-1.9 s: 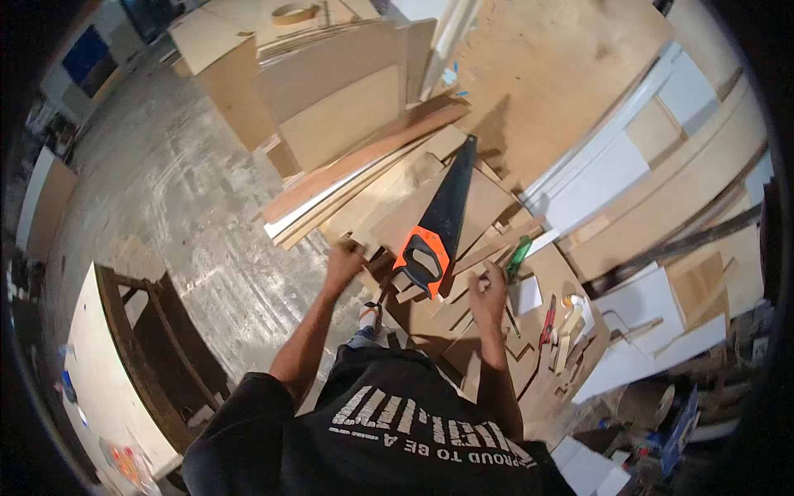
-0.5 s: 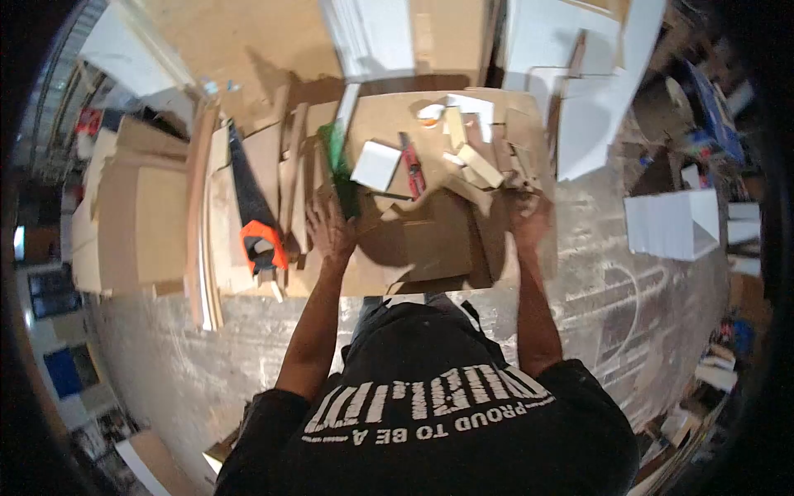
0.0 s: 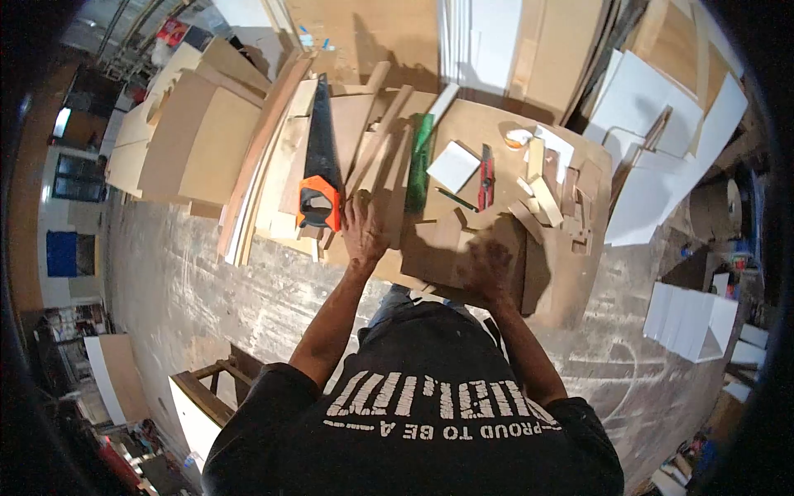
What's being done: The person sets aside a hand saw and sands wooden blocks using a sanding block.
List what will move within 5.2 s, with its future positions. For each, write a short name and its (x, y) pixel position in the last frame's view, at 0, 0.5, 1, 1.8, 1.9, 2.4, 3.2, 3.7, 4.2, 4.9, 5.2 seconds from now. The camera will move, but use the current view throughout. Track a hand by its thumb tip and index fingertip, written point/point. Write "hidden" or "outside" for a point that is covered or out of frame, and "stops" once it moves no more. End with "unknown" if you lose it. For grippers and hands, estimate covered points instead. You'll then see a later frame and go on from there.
hand saw with orange handle: (321, 159) (272, 147) (267, 133) (367, 112) (373, 115) (491, 156) (480, 152) (455, 153) (422, 144) (322, 143) (320, 144)
pinkish plywood sheet: (316, 171) (316, 171) (274, 152) stops
white-faced wood strip: hidden hidden hidden (340, 154) (340, 154) (340, 154) (340, 154) (373, 154) (363, 154) (366, 169) (366, 169)
long wooden slat: hidden hidden hidden (337, 145) (337, 145) (337, 145) (289, 158) hidden hidden hidden hidden
brown wooden plank: hidden hidden hidden (334, 160) (334, 160) (360, 136) (323, 143) (321, 155) (321, 155) hidden hidden
left hand: (385, 225)/(371, 198) (329, 189)/(294, 179) (294, 183)/(278, 178) (236, 179)/(228, 176) (238, 168)/(229, 162) (384, 177)/(374, 132) (342, 152)/(327, 126) (403, 173)/(382, 140) (380, 179)/(345, 160) (301, 171)/(306, 175) (296, 168)/(296, 171)
right hand: (463, 265)/(474, 248) (344, 177)/(359, 160) (331, 169)/(336, 167) (425, 208)/(426, 207) (427, 219)/(429, 222) (503, 262)/(505, 266) (499, 263)/(502, 264) (481, 257)/(484, 255) (441, 236)/(442, 226) (472, 223)/(488, 209) (536, 293)/(557, 278)

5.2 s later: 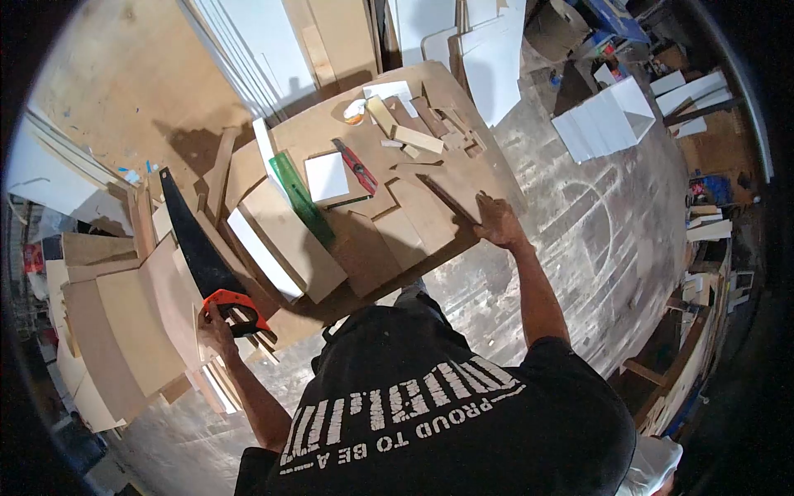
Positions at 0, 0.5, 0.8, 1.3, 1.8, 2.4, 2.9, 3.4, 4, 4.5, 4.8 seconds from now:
sanding block with maroon sandpaper: (452, 201) (512, 207) (547, 169) (557, 250) (555, 181) (564, 122) (539, 140) (565, 136) (575, 132) (583, 144) (576, 130)
small wooden block with white face: hidden hidden hidden hidden (425, 107) (462, 95) (432, 133) (519, 114) (536, 124) stops
left hand: (210, 302)/(213, 305) (215, 303)/(210, 312) (266, 259)/(255, 256) (429, 194)/(422, 194) (446, 101)/(438, 101) (459, 85)/(455, 87) (426, 136)/(417, 131) (519, 96)/(513, 101) (536, 104)/(529, 105) (538, 106)/(525, 102) (536, 101)/(531, 104)
right hand: (475, 225)/(479, 200) (544, 225)/(513, 224) (569, 170)/(531, 165) (574, 244)/(548, 240) (548, 182)/(543, 167) (565, 120)/(547, 116) (538, 137)/(518, 131) (556, 132)/(545, 113) (567, 127)/(557, 110) (580, 140)/(566, 125) (569, 126)/(559, 111)

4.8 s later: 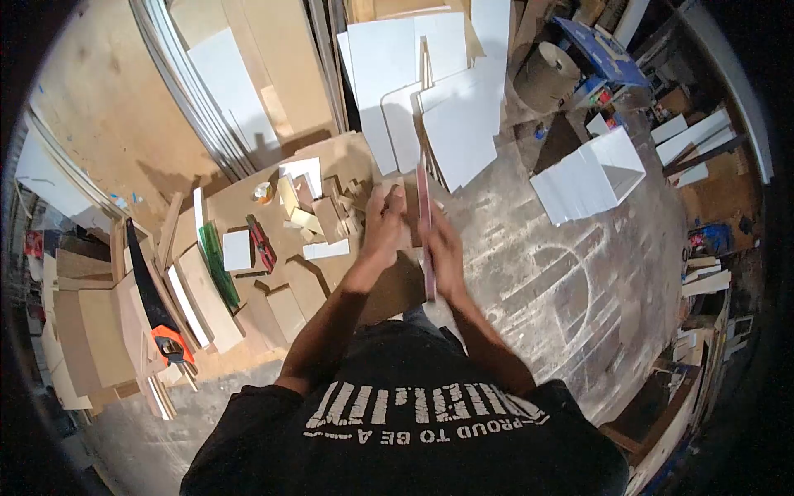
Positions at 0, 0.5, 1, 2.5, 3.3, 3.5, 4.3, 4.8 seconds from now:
sanding block with maroon sandpaper: (426, 232) (430, 191) (433, 229) (438, 235) (437, 173) (419, 237) (390, 258) (399, 206)
small wooden block with white face: (402, 216) (410, 229) (391, 215) (405, 233) (390, 236) (369, 217) (341, 242) (381, 257)
left hand: (397, 192)/(403, 192) (408, 205)/(410, 194) (387, 213)/(373, 198) (415, 208)/(413, 200) (385, 220)/(385, 213) (359, 214)/(349, 208) (342, 227)/(343, 227) (375, 237)/(374, 236)
right hand: (424, 225)/(429, 202) (427, 177)/(430, 158) (444, 217)/(428, 206) (440, 224)/(442, 197) (443, 153)/(445, 138) (430, 222)/(416, 208) (382, 258)/(380, 227) (392, 192)/(392, 172)

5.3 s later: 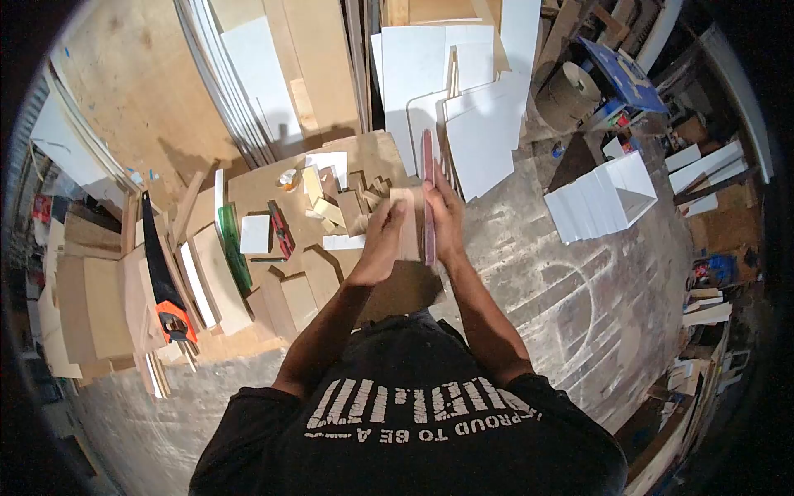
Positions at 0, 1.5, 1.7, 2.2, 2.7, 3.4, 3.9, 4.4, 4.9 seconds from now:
sanding block with maroon sandpaper: (429, 198) (425, 223) (404, 252) (434, 196) (385, 237) (377, 256) (426, 231) (426, 254) (469, 295)
small wooden block with white face: (406, 223) (393, 254) (395, 250) (398, 240) hidden hidden (395, 261) (411, 269) (386, 265)
left hand: (402, 206)/(408, 206) (385, 221)/(404, 223) (382, 213)/(400, 216) (385, 228)/(395, 227) (390, 247)/(392, 218) (372, 241)/(397, 244) (395, 251)/(409, 257) (413, 273)/(418, 262) (386, 277)/(373, 254)
right hand: (427, 189)/(430, 169) (419, 254)/(424, 210) (406, 273)/(400, 233) (415, 211)/(440, 174) (375, 271)/(387, 217) (393, 294)/(373, 258) (417, 230)/(420, 195) (419, 259)/(413, 225) (460, 294)/(461, 272)

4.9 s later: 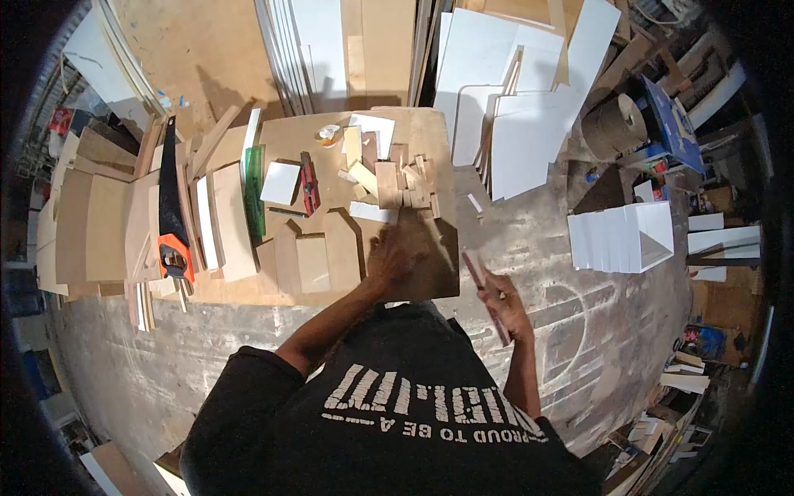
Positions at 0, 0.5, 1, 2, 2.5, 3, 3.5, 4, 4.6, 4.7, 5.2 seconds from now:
sanding block with maroon sandpaper: (488, 298) (501, 288) (512, 227) (482, 247) (478, 244) (461, 233) (481, 255) (498, 224) (508, 208) (475, 230) (435, 249)
small plain wooden block: (387, 185) (401, 199) (494, 254) (460, 253) (444, 211) (425, 252) (438, 244) (473, 229) (470, 238) (447, 237) hidden
left hand: (407, 258)/(399, 232) (401, 215)/(402, 207) (490, 234)/(501, 226) (468, 225)/(482, 222) (446, 204)/(433, 188) (437, 238)/(426, 233) (448, 228)/(441, 228) (479, 211)/(479, 201) (473, 221)/(480, 206) (457, 209)/(471, 197) (439, 223)/(451, 215)
right hand: (480, 295)/(485, 273) (498, 282)/(502, 258) (516, 220)/(516, 196) (464, 270)/(493, 226) (497, 236)/(492, 211) (463, 224)/(465, 192) (476, 255)/(476, 221) (502, 215)/(515, 183) (499, 213)/(525, 177) (457, 251)/(487, 204) (434, 294)/(437, 244)

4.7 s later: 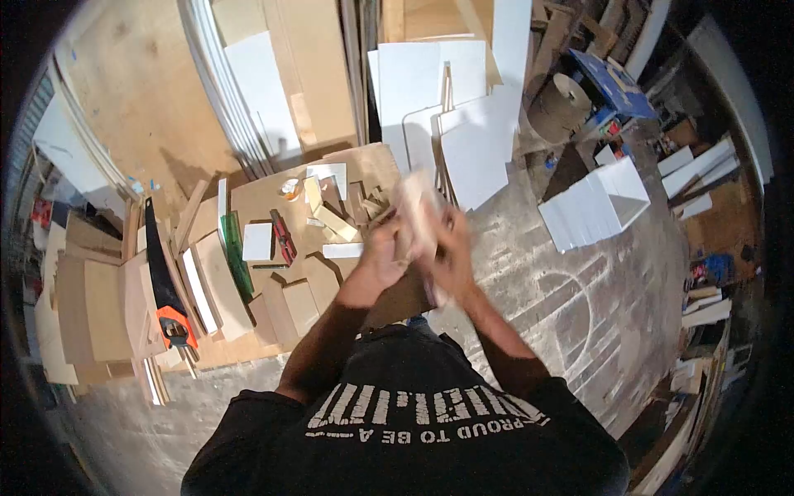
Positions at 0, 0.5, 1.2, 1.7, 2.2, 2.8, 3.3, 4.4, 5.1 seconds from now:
sanding block with maroon sandpaper: (423, 229) (391, 254) (398, 241) (411, 257) (442, 252) (446, 215) (460, 243) (499, 280) (501, 245)
small plain wooden block: (402, 243) hidden hidden (383, 225) (377, 209) (401, 213) (403, 252) (412, 242) (412, 242)
left hand: (403, 216)/(415, 204) (392, 234)/(403, 225) (370, 225)/(382, 214) (371, 205)/(376, 192) (363, 192)/(371, 193) (404, 206)/(403, 192) (412, 254)/(413, 246) (384, 203)/(371, 207) (383, 201)/(369, 186)
right hand: (413, 252)/(427, 204) (403, 294)/(390, 247) (405, 282)/(398, 233) (415, 237)/(408, 210) (449, 244)/(434, 229) (453, 202)/(452, 180) (461, 237)/(459, 209) (496, 269)/(500, 260) (497, 234)/(497, 225)

